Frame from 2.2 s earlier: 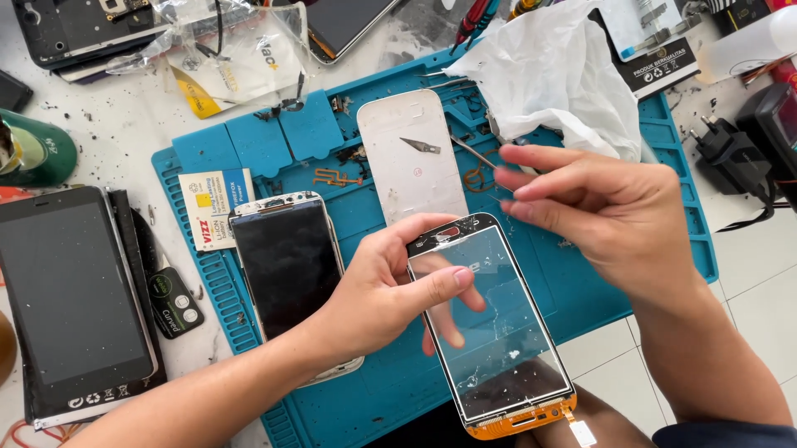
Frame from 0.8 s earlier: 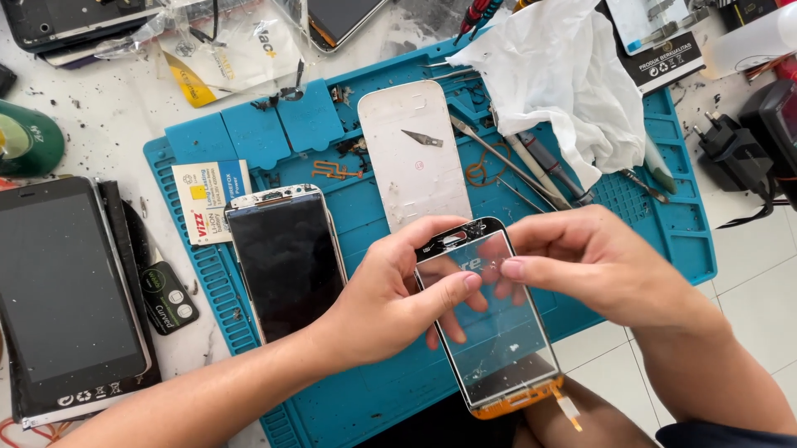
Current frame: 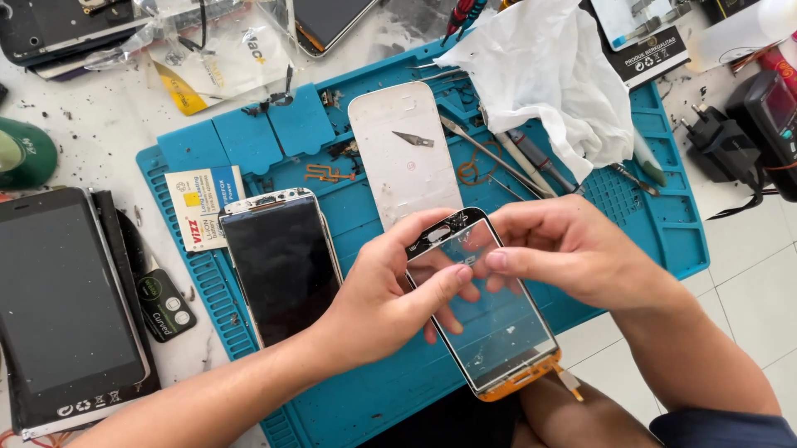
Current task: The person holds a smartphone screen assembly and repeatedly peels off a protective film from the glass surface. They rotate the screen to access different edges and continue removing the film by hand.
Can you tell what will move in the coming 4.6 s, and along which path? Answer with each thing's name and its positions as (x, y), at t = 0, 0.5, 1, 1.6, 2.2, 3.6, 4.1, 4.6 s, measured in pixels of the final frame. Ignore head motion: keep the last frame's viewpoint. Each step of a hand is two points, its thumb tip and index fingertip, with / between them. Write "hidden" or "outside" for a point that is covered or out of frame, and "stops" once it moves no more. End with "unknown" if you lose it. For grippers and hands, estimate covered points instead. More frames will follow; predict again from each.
smartphone touchscreen glass with orange flex cable: (482, 304) (482, 302) (484, 299) (488, 312) (486, 309) (506, 280) (511, 271) (512, 257)
left hand: (464, 273)/(458, 215) (466, 272)/(457, 212) (463, 272)/(452, 211) (466, 274)/(463, 214) (451, 264)/(466, 216) (474, 282)/(480, 266) (478, 282)/(458, 252) (454, 252)/(480, 221)
right hand: (486, 261)/(466, 255) (491, 225)/(470, 258) (481, 232)/(478, 260) (490, 223)/(487, 266) (463, 252)/(499, 271) (525, 257)/(527, 237) (536, 279)/(531, 267) (536, 262)/(509, 265)

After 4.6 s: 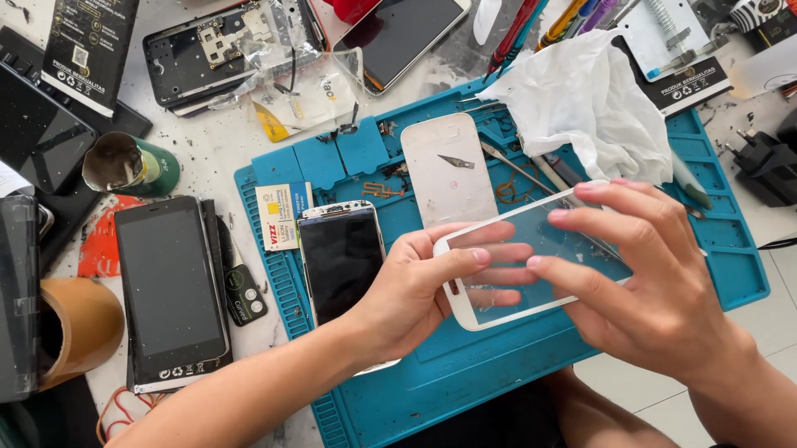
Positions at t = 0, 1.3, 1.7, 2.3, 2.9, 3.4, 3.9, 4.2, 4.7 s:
smartphone touchscreen glass with orange flex cable: (542, 259) (553, 263) (548, 249) (541, 230) (537, 239) stops
left hand: (489, 252)/(515, 229) (487, 253)/(509, 251) (484, 249)/(502, 239) (480, 240)/(500, 223) (480, 246)/(500, 228) stops
right hand: (562, 262)/(538, 265) (545, 292)/(634, 205) (564, 294)/(638, 203) (666, 231)/(647, 209) (653, 247)/(657, 235) (644, 247)/(661, 236) (642, 248)/(656, 236) (649, 246)/(656, 235) (650, 234)/(643, 221)

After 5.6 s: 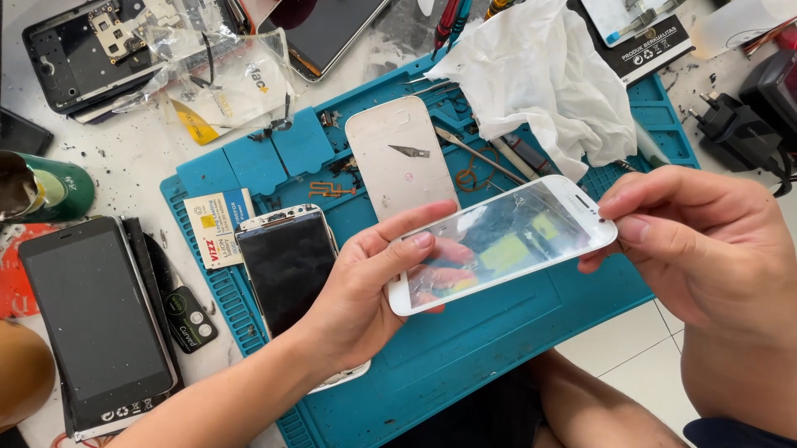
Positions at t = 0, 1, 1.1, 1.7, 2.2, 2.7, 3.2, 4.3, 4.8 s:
smartphone touchscreen glass with orange flex cable: (501, 244) (504, 244) (505, 239) (507, 230) (516, 232) (516, 224) (497, 210) (492, 285) (495, 291)
left hand: (429, 237)/(458, 207) (431, 240)/(460, 208) (419, 240)/(459, 206) (397, 285)/(453, 199) (398, 286)/(455, 199) (383, 235)/(462, 207) (420, 245)/(464, 205) (443, 259)/(445, 303) (452, 269)/(475, 289)
right hand: (628, 229)/(606, 208) (634, 225)/(605, 204) (633, 217)/(609, 195) (610, 235)/(615, 201) (624, 234)/(622, 195) (623, 214)/(611, 193) (592, 204)/(582, 198) (502, 220)/(470, 232) (472, 232)/(486, 248)

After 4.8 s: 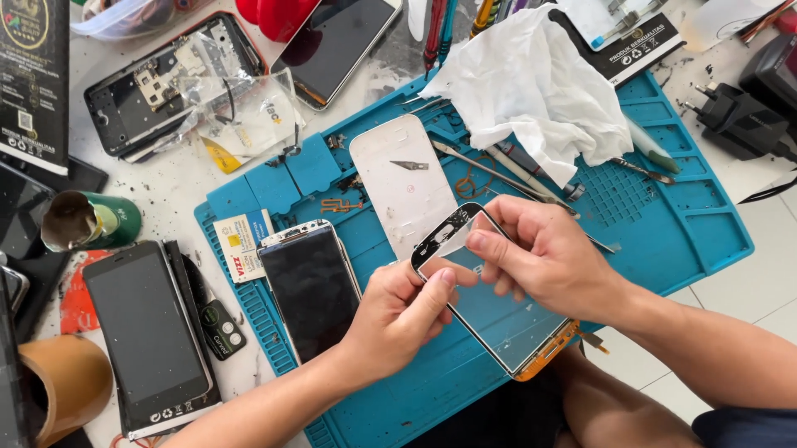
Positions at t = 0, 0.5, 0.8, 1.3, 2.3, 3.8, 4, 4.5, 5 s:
smartphone touchscreen glass with orange flex cable: (494, 292) (495, 290) (495, 292) (497, 295) (483, 311) (476, 303) stops
left hand: (450, 273)/(476, 292) (451, 274)/(477, 286) (453, 279)/(477, 287) (455, 282)/(481, 290) (445, 279)/(465, 297) (440, 269)/(464, 285) stops
right hand: (469, 238)/(484, 252) (485, 252)/(465, 218) (468, 235)/(474, 247) (476, 234)/(470, 225) (473, 243)/(468, 225) (508, 193)/(511, 184) (520, 187)/(525, 187) (517, 213)/(519, 184) (510, 216)/(504, 203)

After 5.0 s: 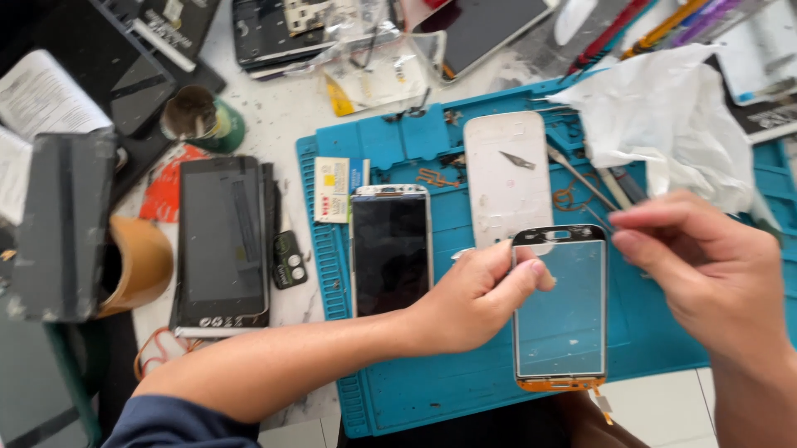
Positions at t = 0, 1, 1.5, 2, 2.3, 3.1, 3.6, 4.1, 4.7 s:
smartphone touchscreen glass with orange flex cable: (560, 307) (555, 317) (560, 326) (553, 320) (560, 321) (560, 319) (560, 318) (561, 327) (563, 316)
left hand: (536, 267)/(547, 288) (538, 267)/(539, 292) (545, 279)/(541, 302) (544, 273)/(542, 298) (549, 280)/(547, 302) (548, 277)/(547, 302) (547, 277)/(545, 301) (550, 285)/(545, 309) (546, 273)/(550, 298)
right hand: (619, 235)/(618, 220) (594, 233)/(564, 234) (568, 228)/(565, 248) (581, 248)/(570, 245) (581, 233)/(579, 263) (608, 212)/(596, 235) (585, 245)/(574, 236) (599, 214)/(609, 256) (618, 217)/(652, 228)

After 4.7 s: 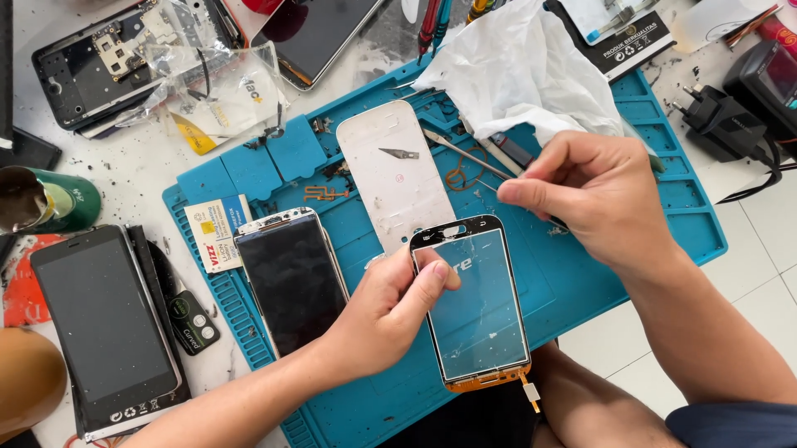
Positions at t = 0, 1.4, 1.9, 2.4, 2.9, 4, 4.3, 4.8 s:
smartphone touchscreen glass with orange flex cable: (471, 304) (470, 309) (472, 320) (464, 311) stops
right hand: (499, 191)/(531, 193) (503, 255)/(473, 215) (467, 222)/(483, 237) (462, 248)/(460, 235) (483, 254)/(461, 232) (507, 183)/(496, 176) (494, 273)/(478, 204) (509, 198)/(485, 184)

